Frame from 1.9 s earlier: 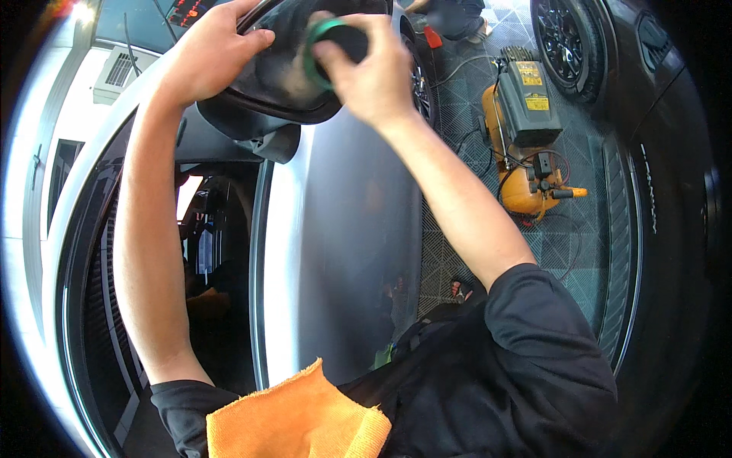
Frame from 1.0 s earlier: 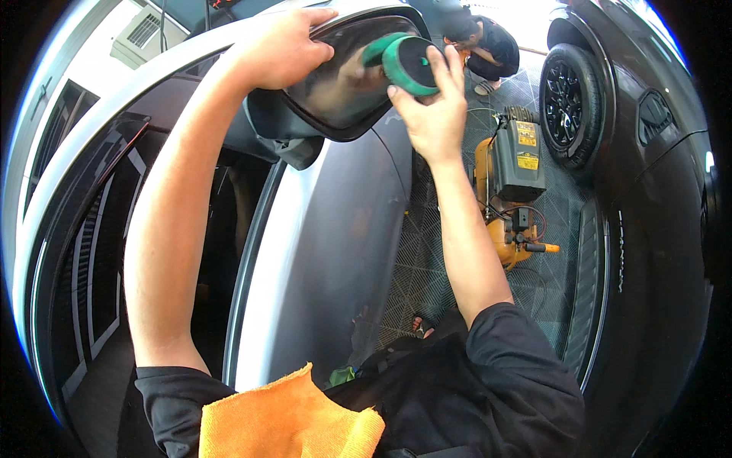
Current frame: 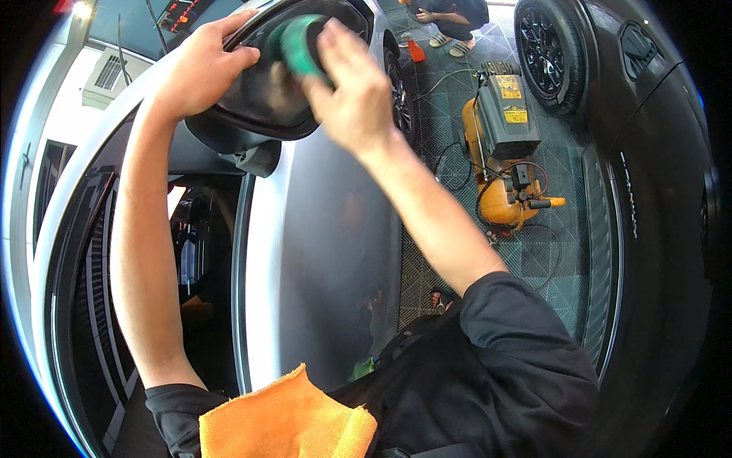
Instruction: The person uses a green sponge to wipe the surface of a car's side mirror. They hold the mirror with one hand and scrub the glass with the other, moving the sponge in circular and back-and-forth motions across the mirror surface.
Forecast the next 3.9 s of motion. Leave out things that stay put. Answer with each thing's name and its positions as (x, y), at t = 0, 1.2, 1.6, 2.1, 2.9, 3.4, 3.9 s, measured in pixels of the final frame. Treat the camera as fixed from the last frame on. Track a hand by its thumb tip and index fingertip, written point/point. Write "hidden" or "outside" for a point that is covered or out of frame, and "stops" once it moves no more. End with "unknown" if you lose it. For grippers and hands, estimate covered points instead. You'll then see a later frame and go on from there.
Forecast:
round green sponge with black backing: (311, 49) (314, 47) (323, 39) (308, 80) (317, 62) (266, 74) (283, 81)
left hand: (250, 50)/(257, 13) (268, 22)/(259, 21) (269, 19)/(258, 19) (272, 21)/(261, 17) (235, 59)/(220, 37) (211, 117)/(190, 87) (225, 107)/(197, 79)
right hand: (306, 82)/(326, 39) (300, 72)/(334, 42) (304, 59)/(336, 38) (301, 82)/(319, 68) (297, 87)/(314, 47) (273, 100)/(273, 61) (277, 111)/(252, 91)

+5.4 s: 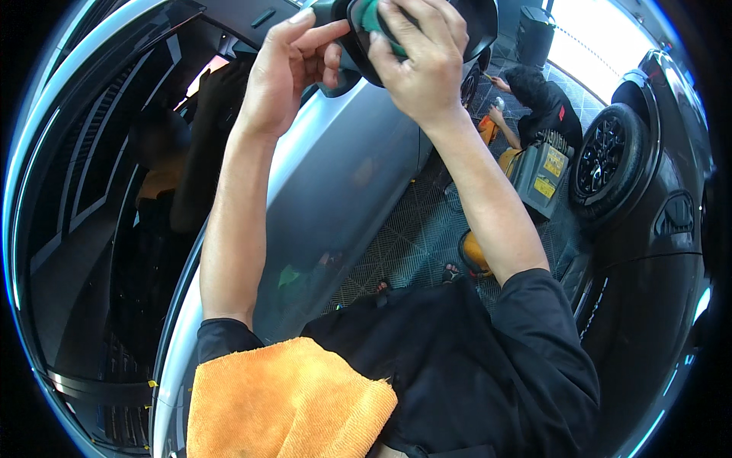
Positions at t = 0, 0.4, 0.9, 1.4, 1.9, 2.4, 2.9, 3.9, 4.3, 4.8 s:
round green sponge with black backing: (395, 25) (378, 28) (390, 33) (411, 31) (420, 29) (424, 26) (394, 18) (386, 33) (381, 27) (390, 59)
left hand: (287, 20)/(346, 28) (263, 14)/(342, 26) (264, 13)/(345, 27) (281, 11)/(348, 29) (295, 12)/(349, 28) (301, 13)/(350, 27) (302, 9)/(350, 28) (273, 4)/(344, 27) (268, 5)/(342, 26) (260, 10)/(342, 25)
right hand: (388, 37)/(389, 7) (387, 54)/(372, 28) (398, 64)/(376, 36) (382, 51)/(409, 14) (397, 43)/(424, 12) (398, 36)/(431, 6) (371, 32)/(382, 4) (377, 59)/(356, 36) (390, 67)/(366, 52) (382, 64)/(388, 40)

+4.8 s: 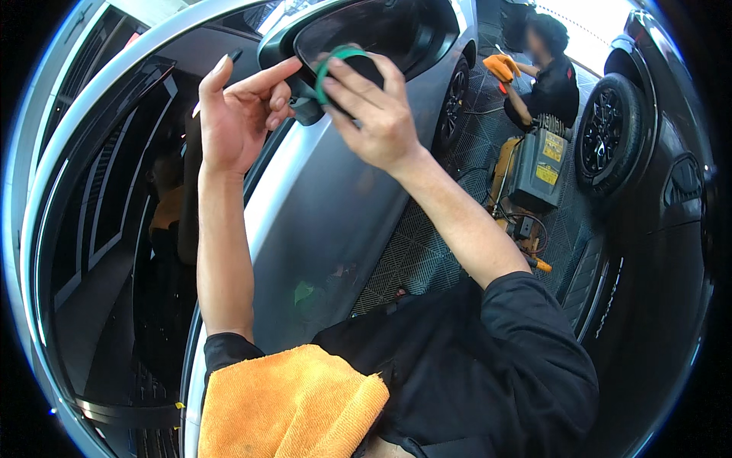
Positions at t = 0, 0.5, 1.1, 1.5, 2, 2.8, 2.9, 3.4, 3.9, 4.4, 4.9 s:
round green sponge with black backing: (350, 82) (476, 111) (494, 148) (489, 146) (428, 72) (396, 43) (387, 32) (354, 76) (391, 55) (377, 22) (355, 82)
left hand: (216, 65)/(297, 60) (253, 212)/(384, 268) (542, 343)/(595, 352) (488, 327)/(601, 302) (255, 98)/(255, 62) (192, 118)/(247, 73) (192, 120)/(249, 74) (196, 120)/(248, 74) (211, 125)/(251, 79) (214, 122)/(255, 79) (206, 115)/(257, 73)
right hand: (344, 89)/(344, 65) (480, 106)/(481, 89) (504, 142)/(493, 130) (498, 139)/(485, 127) (418, 95)/(436, 65) (357, 64)/(390, 42) (352, 60)/(376, 37) (323, 95)/(358, 57) (369, 69)/(402, 43) (359, 58)/(379, 27) (346, 91)/(347, 66)

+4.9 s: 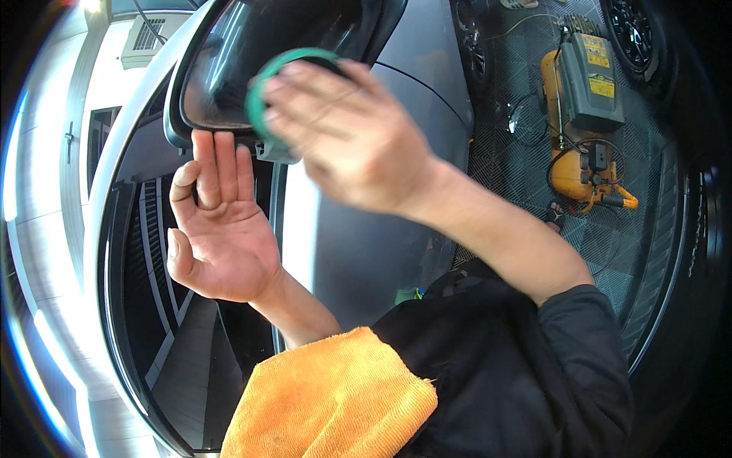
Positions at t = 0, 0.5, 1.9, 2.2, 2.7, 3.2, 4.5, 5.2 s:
round green sponge with black backing: (300, 97) (289, 30) (278, 18) (278, 26) outside outside outside outside
left hand: (165, 240)/(184, 165) (166, 240)/(184, 163) (173, 258)/(185, 177) stops
right hand: (297, 114)/(274, 86) (302, 78)/(293, 58) (276, 74)/(263, 53) (277, 76)/(263, 52) (290, 38)/(271, 23) (291, 2)/outside (263, 12)/outside (290, 4)/outside

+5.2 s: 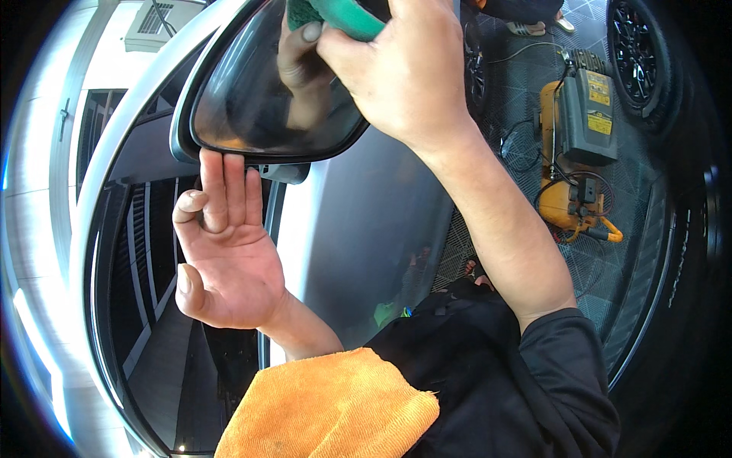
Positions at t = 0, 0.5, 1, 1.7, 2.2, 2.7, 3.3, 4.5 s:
round green sponge with black backing: (355, 16) (339, 81) (339, 80) (337, 81) (337, 83) (340, 87) stops
left hand: (175, 280)/(189, 194) (178, 290)/(188, 199) (178, 299)/(189, 203) (176, 299)/(190, 203) (179, 299)/(192, 203) (181, 298)/(194, 203) (179, 296)/(194, 200) (178, 283)/(190, 195)
right hand: (326, 22)/outside (330, 92)/(308, 54) (336, 76)/(301, 47) (340, 73)/(298, 43) (340, 84)/(299, 49) (337, 94)/(297, 56) (334, 100)/(299, 63) (327, 104)/(297, 63)

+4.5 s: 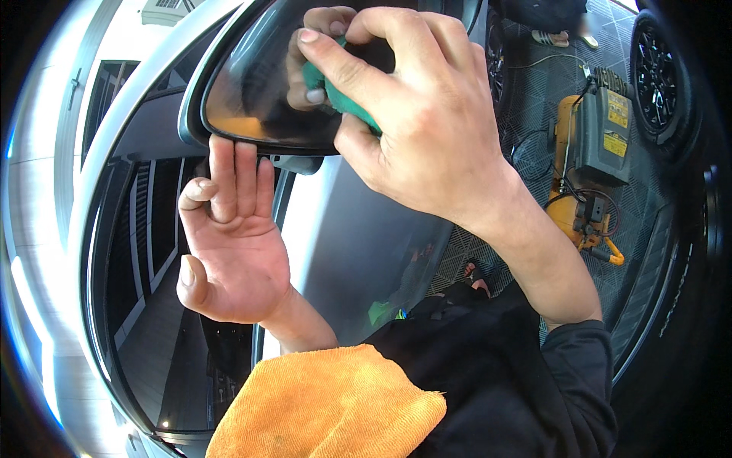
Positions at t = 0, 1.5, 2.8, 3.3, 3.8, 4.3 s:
round green sponge with black backing: (360, 82) (368, 86) (315, 85) (338, 44) (378, 21) (324, 51)
right hand: (348, 97)/(321, 52) (368, 82)/(361, 27) (306, 87)/(310, 63) (321, 56)/(329, 39) (337, 56)/(334, 33) (299, 87)/(304, 69)

